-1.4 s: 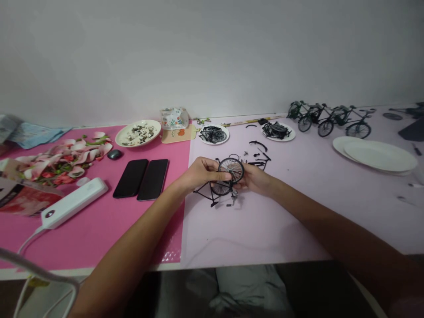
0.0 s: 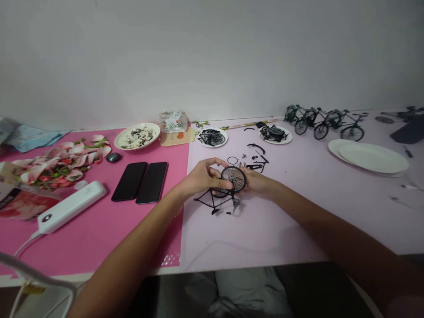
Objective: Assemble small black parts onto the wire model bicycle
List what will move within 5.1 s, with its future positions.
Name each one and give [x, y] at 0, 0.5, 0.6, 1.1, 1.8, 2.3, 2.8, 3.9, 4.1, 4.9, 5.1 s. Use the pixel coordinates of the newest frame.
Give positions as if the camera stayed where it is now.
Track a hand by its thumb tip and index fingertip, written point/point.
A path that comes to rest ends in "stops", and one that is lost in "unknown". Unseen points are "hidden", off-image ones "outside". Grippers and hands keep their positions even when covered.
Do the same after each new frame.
black wire model bicycle: [226, 188] [225, 187] [225, 187] [224, 186] [225, 186] [211, 163] [204, 148] [197, 149] [200, 150] stops
left hand: [236, 188]/[227, 170] [235, 187]/[225, 170] [235, 186]/[225, 169] [234, 185]/[225, 168] [234, 186]/[226, 168] [215, 157]/[214, 158] [201, 145]/[198, 146] [199, 146]/[191, 150] [202, 149]/[194, 153] [208, 150]/[199, 153] [208, 150]/[199, 153]
right hand: [226, 174]/[237, 182] [226, 177]/[237, 182] [226, 171]/[235, 181] [226, 176]/[232, 182] [226, 175]/[230, 178] [256, 135]/[259, 147] [231, 169]/[230, 170] [252, 154]/[246, 149] [251, 154]/[244, 151] [240, 164]/[239, 167] [246, 154]/[242, 158]

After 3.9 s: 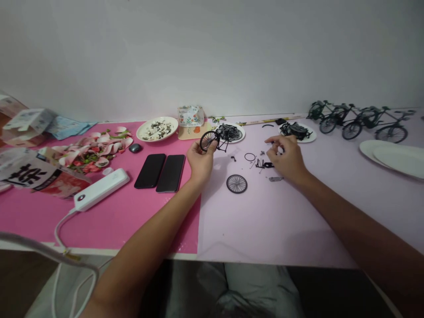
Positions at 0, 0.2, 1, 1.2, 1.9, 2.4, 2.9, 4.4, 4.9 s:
black wire model bicycle: [216, 142] [219, 143] [223, 144] stops
left hand: [218, 140]/[209, 143] [221, 143]/[212, 146] [228, 144]/[217, 147] stops
right hand: [271, 150]/[265, 145] [270, 151]/[262, 148] [257, 161]/[256, 164] [265, 150]/[260, 154] [257, 161]/[254, 160] [263, 156]/[259, 160] [264, 163]/[266, 167] [264, 161]/[266, 163] [269, 162]/[270, 164]

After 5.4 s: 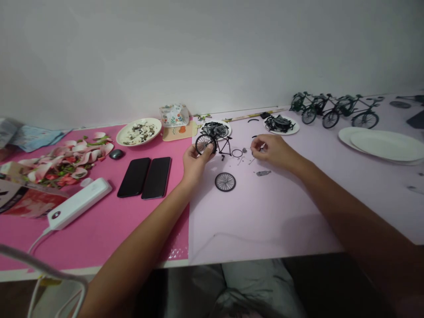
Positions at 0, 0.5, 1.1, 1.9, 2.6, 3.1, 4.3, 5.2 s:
black wire model bicycle: [213, 145] [219, 146] [221, 147] [225, 147] [232, 148] [235, 148] [221, 147] [223, 145]
left hand: [215, 144]/[206, 148] [221, 149]/[215, 149] [223, 149]/[216, 149] [227, 151]/[218, 152] [233, 155]/[230, 154] [236, 158]/[234, 154] [217, 150]/[219, 143] [221, 149]/[216, 142]
right hand: [252, 152]/[253, 153] [234, 158]/[241, 154] [233, 159]/[241, 155] [232, 169]/[226, 169] [233, 161]/[231, 162] [236, 157]/[233, 160] [244, 161]/[242, 163] [243, 153]/[244, 157]

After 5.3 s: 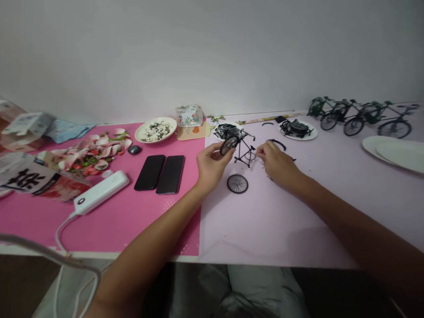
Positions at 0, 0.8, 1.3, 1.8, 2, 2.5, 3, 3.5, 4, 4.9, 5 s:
black wire model bicycle: [237, 147] [235, 150] [242, 158] [243, 159] [243, 159] [244, 159] [242, 158] [242, 157] [240, 155] stops
tiny metal pin: [255, 155] [251, 162] [248, 162] [249, 163] [249, 163] [248, 161] stops
left hand: [236, 149]/[230, 144] [233, 157]/[237, 148] [249, 164]/[246, 159] [250, 165]/[249, 161] [249, 166]/[248, 161] [249, 165]/[248, 160] [247, 163]/[247, 159] [245, 165]/[248, 156] stops
right hand: [260, 154]/[259, 159] [254, 159]/[253, 163] [251, 158]/[252, 162] [249, 159]/[251, 162] [249, 159]/[250, 162] stops

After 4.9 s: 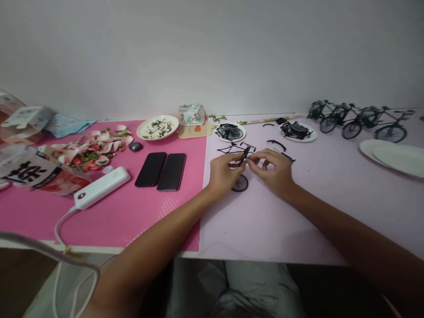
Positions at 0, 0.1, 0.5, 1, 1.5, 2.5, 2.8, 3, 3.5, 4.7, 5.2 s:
right hand: [250, 161]/[249, 161] [250, 161]/[248, 161] [250, 161]/[249, 162] [251, 159]/[251, 164] [251, 162]/[252, 164] [252, 158]/[253, 164] [251, 162]/[254, 165] [252, 162]/[256, 166] [253, 162]/[256, 166] [254, 157]/[250, 159] [252, 156]/[251, 156]

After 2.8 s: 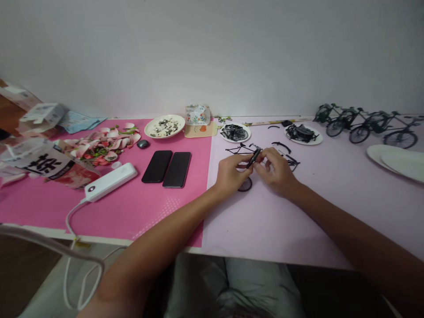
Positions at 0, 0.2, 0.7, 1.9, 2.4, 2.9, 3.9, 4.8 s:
left hand: [252, 165]/[256, 155] [252, 165]/[256, 156] [252, 165]/[256, 154] [254, 161]/[256, 150] [253, 162]/[254, 150] [256, 165]/[258, 147] [257, 164]/[262, 147] [254, 164]/[263, 141]
right hand: [256, 163]/[258, 166] [256, 162]/[260, 167] [257, 162]/[260, 167] [258, 158]/[255, 159] [257, 156]/[256, 157] [261, 156]/[258, 155] stops

